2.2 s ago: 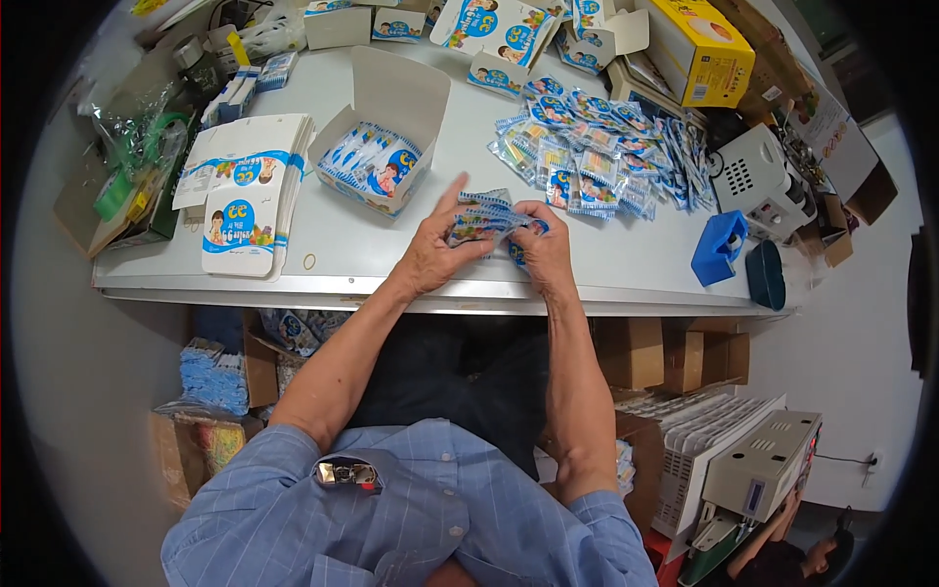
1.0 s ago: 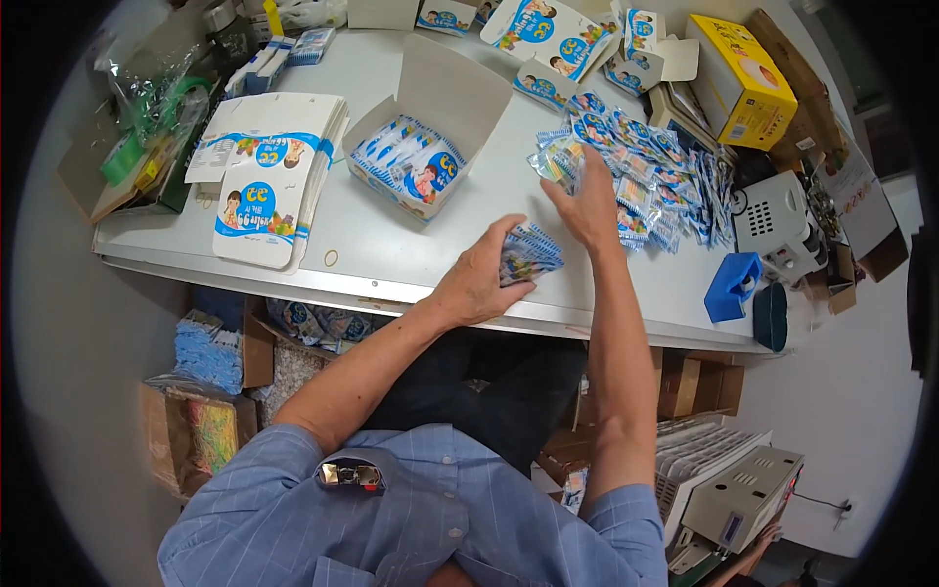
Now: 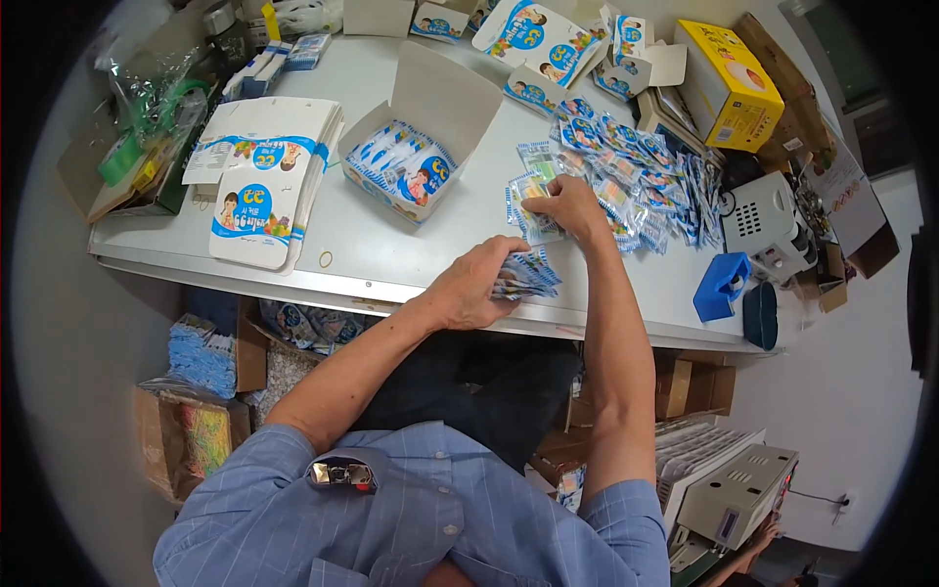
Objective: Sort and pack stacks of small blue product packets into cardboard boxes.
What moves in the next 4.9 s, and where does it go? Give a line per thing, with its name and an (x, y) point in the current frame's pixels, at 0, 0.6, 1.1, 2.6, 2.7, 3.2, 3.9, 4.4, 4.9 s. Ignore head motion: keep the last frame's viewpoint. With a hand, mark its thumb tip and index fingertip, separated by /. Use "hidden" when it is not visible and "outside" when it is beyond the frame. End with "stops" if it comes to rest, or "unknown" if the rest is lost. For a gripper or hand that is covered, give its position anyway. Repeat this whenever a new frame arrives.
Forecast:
stack of blue packets: (527, 274) (524, 272) (513, 259) (521, 276) (515, 276) (508, 255) stops
small blue packet with green contents: (540, 161) (540, 161) (540, 161) (506, 203) (497, 181) (512, 227) hidden hidden hidden
small blue packet with orange contents: hidden hidden (609, 193) (609, 193) (609, 193) (609, 193) (608, 189) (641, 227) (621, 254)
left hand: (518, 298)/(524, 249) (517, 294)/(516, 247) (511, 291)/(512, 234) (517, 300)/(517, 249) (512, 298)/(512, 249) (512, 292)/(486, 192) (512, 286)/(500, 229) stops
right hand: (529, 207)/(553, 200) (553, 236)/(546, 202) (525, 226)/(524, 222) (524, 221)/(519, 189) (510, 201)/(514, 176) (552, 221)/(507, 211) (589, 195)/(622, 216) (632, 229)/(641, 216) (616, 271)/(629, 250)

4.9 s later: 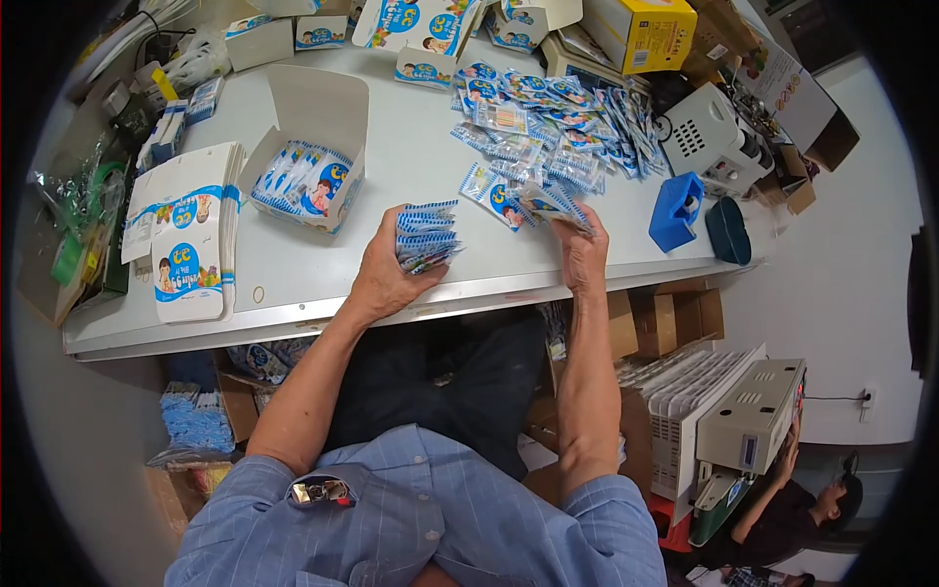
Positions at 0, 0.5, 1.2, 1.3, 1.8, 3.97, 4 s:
stack of blue packets: (427, 238) (424, 237) (428, 236) (429, 237) (426, 237) (297, 123) (290, 126)
small blue packet with orange contents: (556, 205) (573, 186) (544, 183) (537, 182) (527, 179) hidden hidden
left hand: (446, 269)/(422, 214) (444, 268)/(420, 213) (448, 268)/(423, 213) (447, 268)/(422, 214) (447, 269)/(421, 213) (336, 192)/(319, 107) (327, 181)/(313, 113)
right hand: (557, 224)/(565, 200) (564, 195)/(562, 189) (537, 186)/(558, 186) (527, 185)/(561, 183) (515, 185)/(544, 180) (467, 204)/(445, 192) (462, 206)/(442, 193)

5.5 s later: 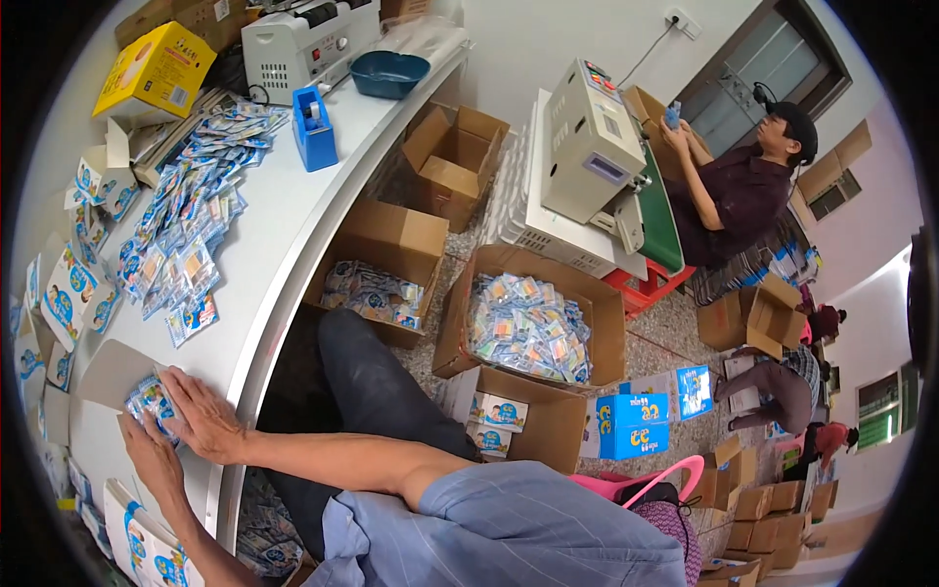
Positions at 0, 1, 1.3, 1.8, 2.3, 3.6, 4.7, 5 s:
stack of blue packets: (155, 406) (165, 406) (165, 403) (180, 404) (176, 424) hidden hidden hidden
white and blue printed box: (145, 402) (133, 423) (132, 422) (144, 421) (169, 414) (164, 403) (172, 385) (171, 387)
left hand: (143, 411)/(126, 403) (190, 408)/(166, 386) (187, 407)/(160, 387) (156, 424)/(157, 412) (140, 434)/(141, 417) (135, 411)/(133, 391) (181, 447)/(163, 407) (186, 450)/(168, 409)
right hand: (173, 429)/(169, 367) (189, 381)/(169, 358) (191, 389)/(175, 363) (174, 369)/(163, 349) (171, 383)/(166, 366) (169, 385)/(166, 373) (184, 421)/(179, 429) (180, 431)/(171, 421)

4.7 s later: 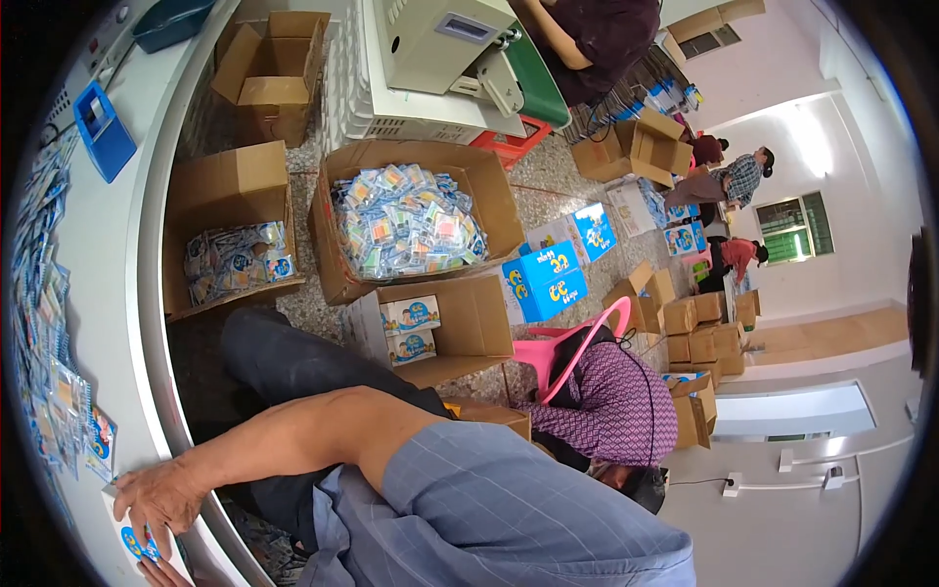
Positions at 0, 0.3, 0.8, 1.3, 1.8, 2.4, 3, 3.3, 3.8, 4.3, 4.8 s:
white and blue printed box: (142, 537) (143, 541) (145, 538) (144, 540) (142, 536) (134, 523) (134, 522) (135, 522) (133, 521) (131, 514) (127, 526)
left hand: (195, 577)/(154, 556) (201, 579)/(158, 555) (172, 577)/(149, 560) (167, 581)/(145, 561) (172, 574)/(149, 560) (164, 557)/(145, 549) (169, 548)/(150, 543) (174, 547)/(154, 543) (172, 544)/(153, 539) (172, 539)/(151, 537) (163, 527)/(137, 561)
right hand: (172, 543)/(177, 557) (179, 558)/(167, 557) (171, 555)/(163, 554) (164, 559)/(154, 552) (175, 556)/(164, 552) (196, 427)/(187, 423) (140, 129)/(145, 139) (105, 116)/(118, 125) (115, 113)/(116, 122) (120, 162)/(117, 177) (145, 514)/(152, 520)

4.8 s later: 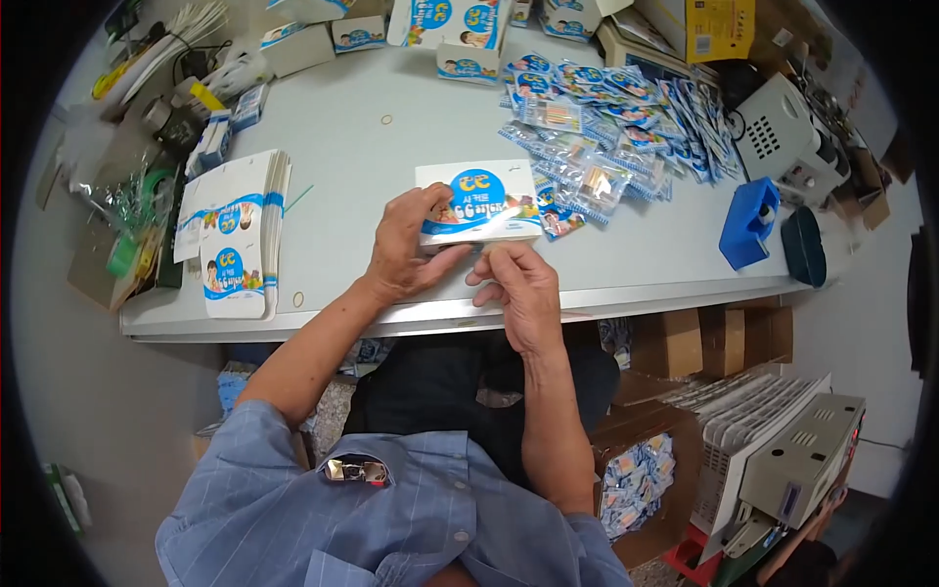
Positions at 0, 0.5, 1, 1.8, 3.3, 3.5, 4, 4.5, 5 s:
white and blue printed box: (478, 203) (478, 203) (483, 205) (491, 191) (572, 526) (541, 503) (501, 467) (505, 474) (508, 471)
left hand: (460, 247)/(443, 190) (458, 248)/(455, 199) (473, 254)/(478, 232) (483, 230)/(453, 176) (554, 287)/(567, 250) (509, 244)/(514, 213) (502, 242)/(507, 221) stops
right hand: (502, 251)/(486, 250) (483, 249)/(473, 249) (488, 252)/(477, 254) (515, 184)/(540, 159) (571, 536)/(600, 520) (531, 511)/(559, 498) (516, 462)/(520, 458) (503, 469)/(511, 467) (505, 473)/(518, 468)

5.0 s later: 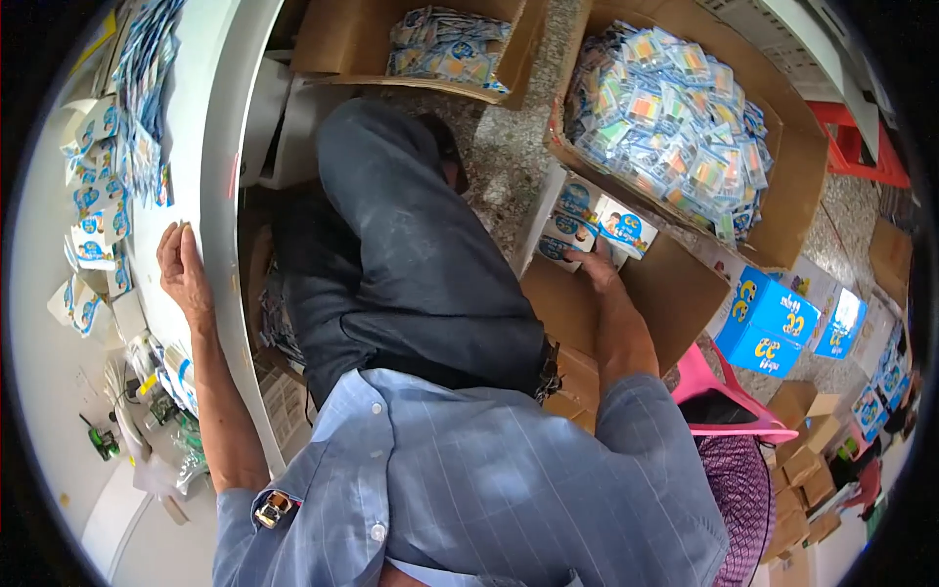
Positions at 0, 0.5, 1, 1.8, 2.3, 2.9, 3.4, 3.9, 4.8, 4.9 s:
white and blue printed box: (94, 239) (94, 239) (94, 239) (94, 239) (94, 239) (94, 239) (93, 241) (82, 244) (153, 305) (154, 302)
left hand: (189, 229)/(187, 218) (187, 232)/(186, 221) (183, 241)/(181, 230) (215, 216)/(211, 210) (217, 173)/(222, 200) (206, 176)/(226, 183) (199, 172)/(226, 174) (156, 202)/(177, 196) (169, 329)/(176, 325) (174, 330)/(178, 347)
right hand: (571, 250)/(585, 228) (599, 258)/(593, 265) (570, 247)/(593, 246) (604, 249)/(605, 238) (408, 189)/(413, 147) (80, 228)/(58, 227) (87, 246)/(76, 234) (65, 238)/(55, 237) (128, 184)/(115, 130) (149, 149)/(150, 85)

